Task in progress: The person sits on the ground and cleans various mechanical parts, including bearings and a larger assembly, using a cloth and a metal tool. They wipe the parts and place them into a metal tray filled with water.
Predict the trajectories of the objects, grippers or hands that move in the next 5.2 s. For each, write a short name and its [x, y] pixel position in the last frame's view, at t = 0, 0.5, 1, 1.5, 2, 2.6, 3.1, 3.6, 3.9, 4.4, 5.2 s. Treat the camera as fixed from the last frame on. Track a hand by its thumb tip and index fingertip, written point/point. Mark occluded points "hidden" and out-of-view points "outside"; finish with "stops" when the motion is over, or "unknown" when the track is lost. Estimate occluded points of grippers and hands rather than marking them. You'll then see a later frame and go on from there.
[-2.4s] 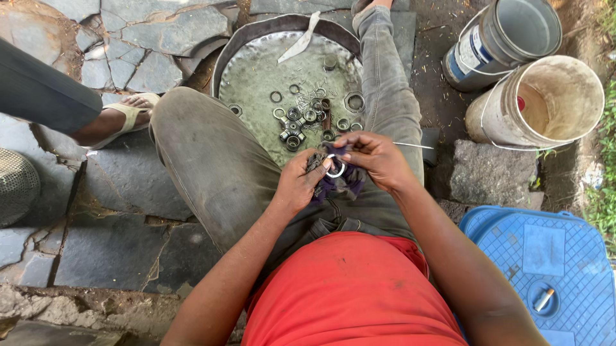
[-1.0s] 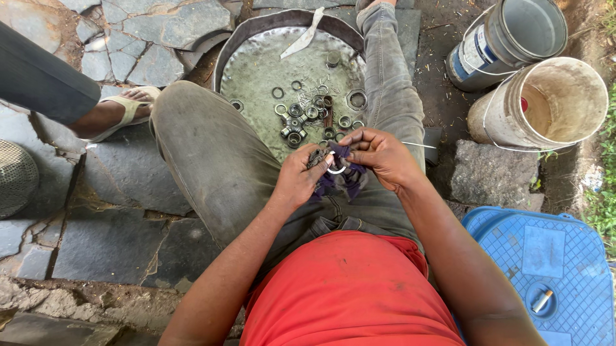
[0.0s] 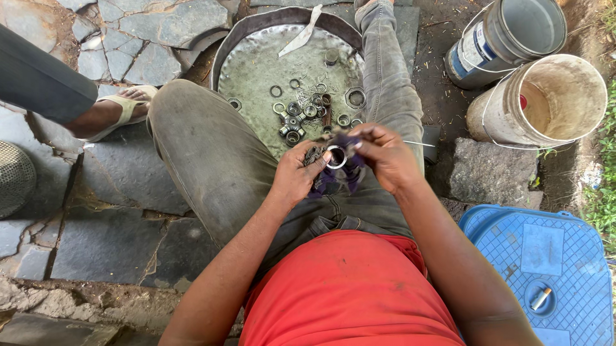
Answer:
silver metal bearing ring: [334, 157] [335, 157] [333, 157] [330, 163] [334, 162] [335, 163] [335, 161] [338, 160] [335, 155] [338, 163] [326, 144]
purple and grey striped cloth: [338, 166] [339, 164] [336, 164] [334, 165] [336, 168] [337, 169] [339, 168] [340, 166] [342, 168] [338, 170] [347, 151]
left hand: [330, 156]/[328, 151] [331, 157]/[327, 152] [331, 159]/[325, 154] [332, 160]/[328, 153] [335, 168]/[332, 155] [336, 168]/[335, 156] [335, 169]/[334, 156] [335, 164]/[331, 157] [330, 160]/[327, 155] [339, 173]/[336, 161] [323, 154]/[325, 150]
right hand: [356, 144]/[355, 134] [354, 137]/[355, 130] [347, 145]/[348, 134] [340, 153]/[339, 139] [344, 157]/[338, 146] [347, 158]/[341, 146] [345, 154]/[340, 148] [357, 151]/[353, 140] [361, 144]/[358, 135] [346, 158]/[345, 146] [374, 140]/[369, 115]

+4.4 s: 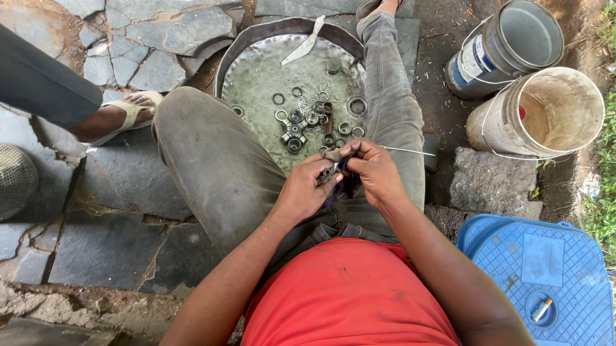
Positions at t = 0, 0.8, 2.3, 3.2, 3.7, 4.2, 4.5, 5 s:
silver metal bearing ring: [339, 169] [328, 150] [339, 166] [337, 166] stops
purple and grey striped cloth: [339, 176] [348, 157] [346, 163] [339, 161] [352, 163] [341, 161] [342, 163] [346, 169]
left hand: [340, 179]/[337, 167] [324, 160]/[327, 155] [338, 171]/[333, 168] [337, 172]/[332, 168] [332, 165]/[335, 164] stops
right hand: [346, 164]/[346, 152] [375, 147]/[370, 121] [357, 154]/[348, 145] [347, 166]/[337, 153] [373, 144]/[362, 135] [343, 156]/[335, 146] [348, 156]/[339, 149] [352, 160]/[345, 146]

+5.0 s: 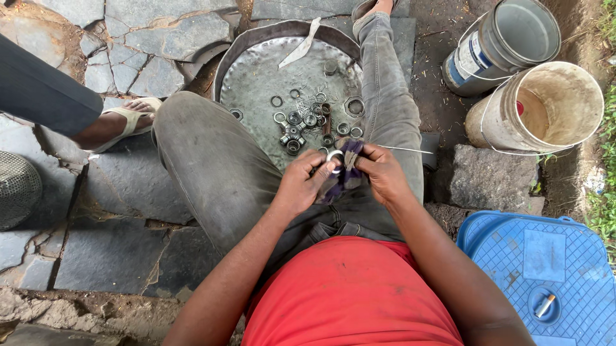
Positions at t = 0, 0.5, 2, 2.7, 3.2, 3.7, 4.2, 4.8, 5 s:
silver metal bearing ring: [335, 161] [334, 160] [333, 164] [341, 172] [337, 169] [333, 166] [333, 164] [334, 161] [331, 158]
purple and grey striped cloth: [345, 167] [346, 168] [341, 168] [342, 165] [349, 165] [337, 161] [329, 158] [336, 174] [336, 170]
left hand: [333, 166]/[335, 162] [334, 168]/[332, 167] [335, 172]/[331, 168] [340, 181]/[337, 173] [337, 176]/[334, 168] [333, 174]/[329, 169] [328, 174]/[327, 168] [331, 165]/[329, 158] [330, 162]/[329, 157]
right hand: [351, 158]/[343, 145] [354, 154]/[347, 141] [342, 166]/[338, 154] [347, 165]/[335, 159] [363, 159]/[350, 146] [342, 163]/[332, 154] [343, 161]/[337, 156] [344, 160]/[336, 155] [348, 162]/[342, 149]

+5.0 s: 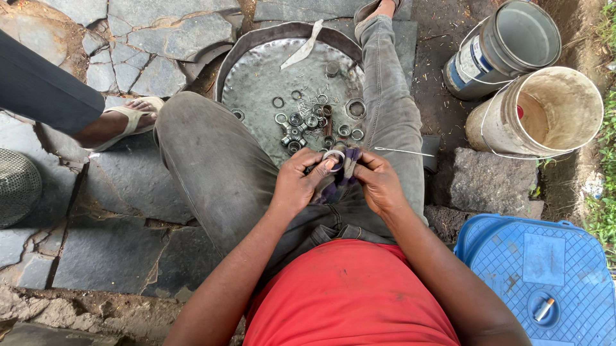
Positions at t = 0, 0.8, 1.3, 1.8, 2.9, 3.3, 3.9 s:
silver metal bearing ring: [333, 161] [359, 150] [507, 76] [355, 126] [334, 164] [336, 162] [327, 155]
purple and grey striped cloth: [338, 173] [337, 161] [422, 116] [331, 144] [330, 165] [330, 164] [330, 173]
left hand: [332, 164]/[331, 159] [320, 163]/[313, 145] [336, 183]/[339, 158] [308, 161]/[304, 135] [326, 172]/[318, 164] [328, 170]/[321, 163] [321, 160]/[322, 150]
right hand: [349, 164]/[344, 152] [368, 148]/[360, 136] [497, 69]/[488, 52] [366, 118]/[358, 106] [341, 161]/[342, 155] [340, 159]/[337, 154] [349, 168]/[338, 148]

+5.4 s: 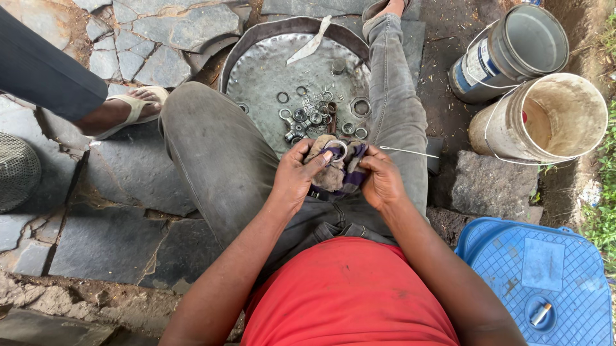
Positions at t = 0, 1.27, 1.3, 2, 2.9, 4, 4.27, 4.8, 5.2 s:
silver metal bearing ring: [335, 151] [325, 154] [322, 154] [325, 171] [325, 156] [338, 180] [337, 187] stops
purple and grey striped cloth: [338, 167] [345, 170] [345, 170] [406, 197] [405, 195] [393, 178] stops
thin metal pick rod: [409, 152] [409, 152] [409, 152] [409, 152] hidden [395, 186] [395, 195] [391, 205] [392, 216]
left hand: [329, 156]/[328, 149] [307, 146]/[337, 148] [303, 144]/[334, 148] [309, 169]/[342, 151] [313, 149]/[338, 150] [330, 168]/[351, 176] [327, 177]/[351, 180] [326, 178]/[349, 180] [320, 176]/[347, 182]
right hand: [361, 161]/[351, 146] [362, 176]/[362, 168] [367, 176]/[365, 167] [476, 226]/[468, 203] [406, 154]/[407, 147] [368, 185]/[368, 177] [366, 193]/[365, 189] [364, 196]/[364, 191] [362, 202]/[361, 196]

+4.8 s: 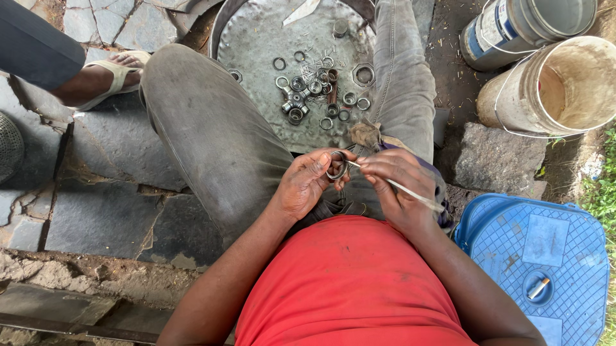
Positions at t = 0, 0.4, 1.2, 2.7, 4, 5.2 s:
thin metal pick rod: [395, 184] [395, 195] [388, 195] [392, 197] [381, 197] [370, 209]
left hand: [324, 155]/[350, 157] [318, 152]/[347, 158] [320, 149]/[343, 174] [324, 148]/[341, 179] [326, 150]/[345, 175] [324, 148]/[343, 166]
right hand: [366, 174]/[366, 169] [364, 180]/[362, 174] [362, 181]/[358, 174] [364, 184]/[358, 177] [356, 183]/[348, 176] [351, 190]/[341, 183]

